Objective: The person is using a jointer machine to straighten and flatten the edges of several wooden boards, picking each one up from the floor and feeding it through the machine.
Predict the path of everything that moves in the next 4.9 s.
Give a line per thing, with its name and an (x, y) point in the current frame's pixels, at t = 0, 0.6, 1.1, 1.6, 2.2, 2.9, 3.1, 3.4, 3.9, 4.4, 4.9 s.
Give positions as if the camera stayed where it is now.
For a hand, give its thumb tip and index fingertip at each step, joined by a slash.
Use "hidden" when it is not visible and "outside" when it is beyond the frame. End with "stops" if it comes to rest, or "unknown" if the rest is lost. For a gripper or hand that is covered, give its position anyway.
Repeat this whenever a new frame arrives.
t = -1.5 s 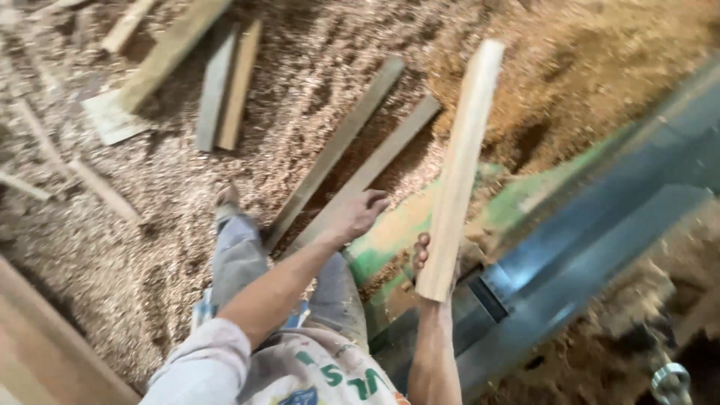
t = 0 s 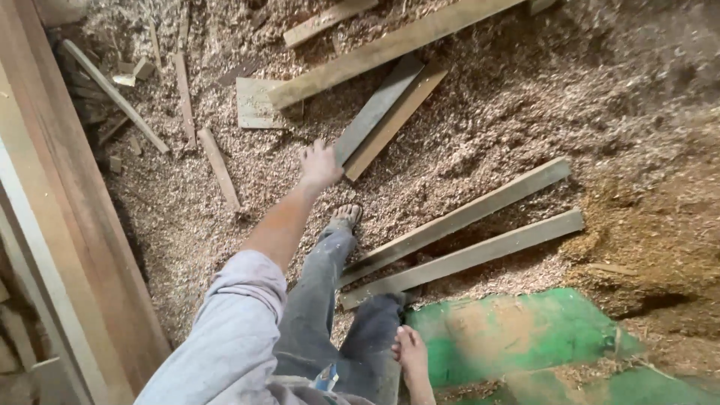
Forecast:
reddish-brown board with a weathered grey face: (377, 109) (357, 129) (388, 124) (438, 311) outside outside outside outside outside outside outside
left hand: (342, 172)/(333, 155) (338, 173)/(324, 150) (363, 189)/(352, 175) (398, 379)/(422, 382) (511, 373)/(497, 368) outside outside outside outside outside (307, 401)/(303, 391)

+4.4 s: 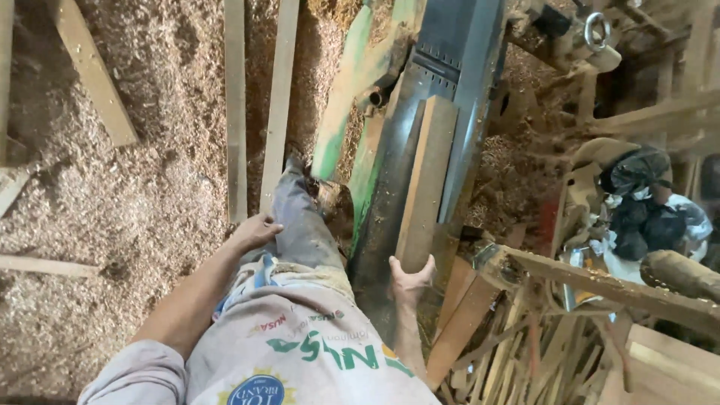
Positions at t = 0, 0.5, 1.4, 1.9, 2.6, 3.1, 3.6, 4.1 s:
reddish-brown board with a weathered grey face: (426, 183) (424, 176) (421, 175) (420, 170) (428, 120) (440, 79) (452, 18) outside
left hand: (285, 230)/(274, 224) (220, 246)/(218, 250) (235, 240)/(223, 239) (219, 239)/(213, 240) (243, 222)/(231, 225) (260, 197)/(252, 200) (256, 148)/(248, 156) (276, 121)/(267, 128)
right hand: (392, 259)/(431, 254) (424, 242)/(434, 251) (390, 246)/(421, 236) (406, 185)/(416, 169) (417, 136)/(425, 121) (430, 87)/(438, 72) (452, 18)/(457, 4) outside

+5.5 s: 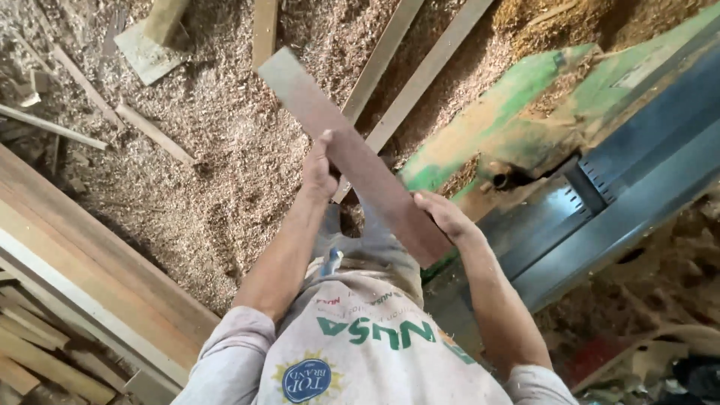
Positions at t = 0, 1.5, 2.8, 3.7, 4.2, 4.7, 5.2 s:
reddish-brown board with a weathered grey face: (354, 158) (483, 313) (515, 274) (582, 216) (624, 181) (657, 154) outside
left hand: (326, 133)/(331, 137) (335, 237)/(333, 228) (315, 235)/(310, 230) (351, 206)/(343, 201) (374, 182)/(363, 177) (413, 153)/(404, 148) (398, 155)/(384, 154)
right hand: (413, 195)/(416, 189) (420, 341)/(459, 358) (486, 284)/(503, 281) (552, 223)/(571, 219) (614, 182)/(630, 176) (660, 144)/(678, 138) outside

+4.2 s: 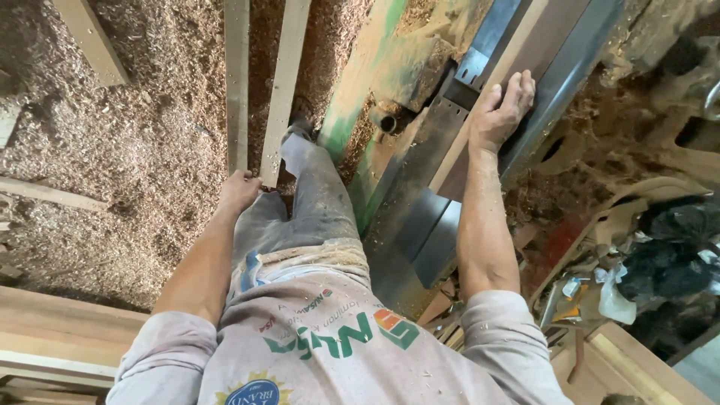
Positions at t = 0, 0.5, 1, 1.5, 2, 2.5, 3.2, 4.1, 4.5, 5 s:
reddish-brown board with a weathered grey face: (512, 81) (540, 35) outside outside (214, 168) (205, 213) (398, 293) (408, 311) (409, 275) (400, 279)
left hand: (259, 180)/(250, 177) (278, 137)/(271, 131) (265, 145)/(255, 146) (285, 98)/(278, 93) (161, 151)/(170, 139) (174, 200)/(174, 194) (289, 241)/(285, 220) (271, 255)/(267, 238) (245, 247)/(239, 233) (233, 250)/(230, 240)
right hand: (502, 87)/(517, 73) (539, 22)/(557, 5) outside (482, 2)/outside (248, 172)/(219, 208) (277, 248)/(243, 268) (369, 352)/(391, 332) (413, 366)/(372, 347) (399, 341)/(395, 329) (381, 285)/(398, 277)

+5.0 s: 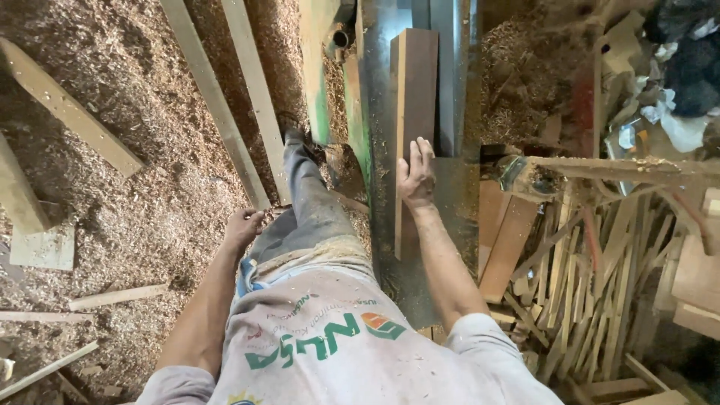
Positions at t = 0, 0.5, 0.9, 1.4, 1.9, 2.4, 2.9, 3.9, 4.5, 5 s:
reddish-brown board with a weathered grey face: (415, 144) (422, 120) (422, 124) (422, 124) (430, 126) (420, 126) (421, 120) (413, 18) outside outside
left hand: (264, 210)/(259, 210) (261, 229)/(256, 231) (262, 229)/(251, 229) (264, 225)/(251, 224) (266, 230)/(255, 228) (267, 232)/(255, 229) (261, 231)/(251, 232) (265, 186)/(256, 191) (255, 142)/(249, 146) (252, 96)/(243, 105)
right hand: (401, 158)/(411, 141) (434, 134)/(432, 126) (469, 196)/(469, 191) (411, 220)/(454, 198) (448, 233)/(434, 231) (428, 214)/(431, 218) (408, 136)/(414, 117) (398, 33)/(404, 13) outside outside

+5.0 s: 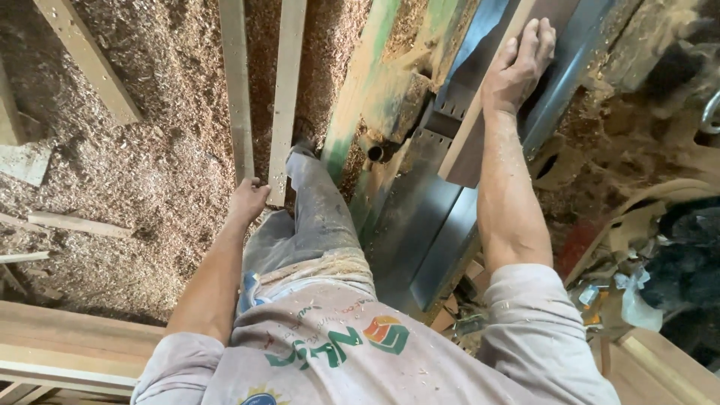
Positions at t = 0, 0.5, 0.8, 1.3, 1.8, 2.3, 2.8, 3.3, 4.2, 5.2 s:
reddish-brown board with a weathered grey face: (515, 65) (543, 8) outside (316, 96) (144, 255) (188, 265) (285, 248) (402, 297) (433, 257) (453, 227)
left hand: (268, 187)/(257, 181) (272, 172)/(260, 168) (267, 173)/(256, 169) (244, 122)/(269, 122) (63, 273)/(83, 235) (128, 271)/(158, 242) (262, 247)/(256, 228) (404, 288)/(398, 270) (434, 269)/(431, 252) (447, 253)/(450, 217)
right hand: (521, 40)/(535, 20) outside outside (336, 94)/(297, 104) (240, 294)/(262, 253) (278, 304)/(269, 320) (301, 314)/(320, 281) (386, 354)/(410, 335) (401, 319)/(431, 315) (419, 279)/(441, 267)

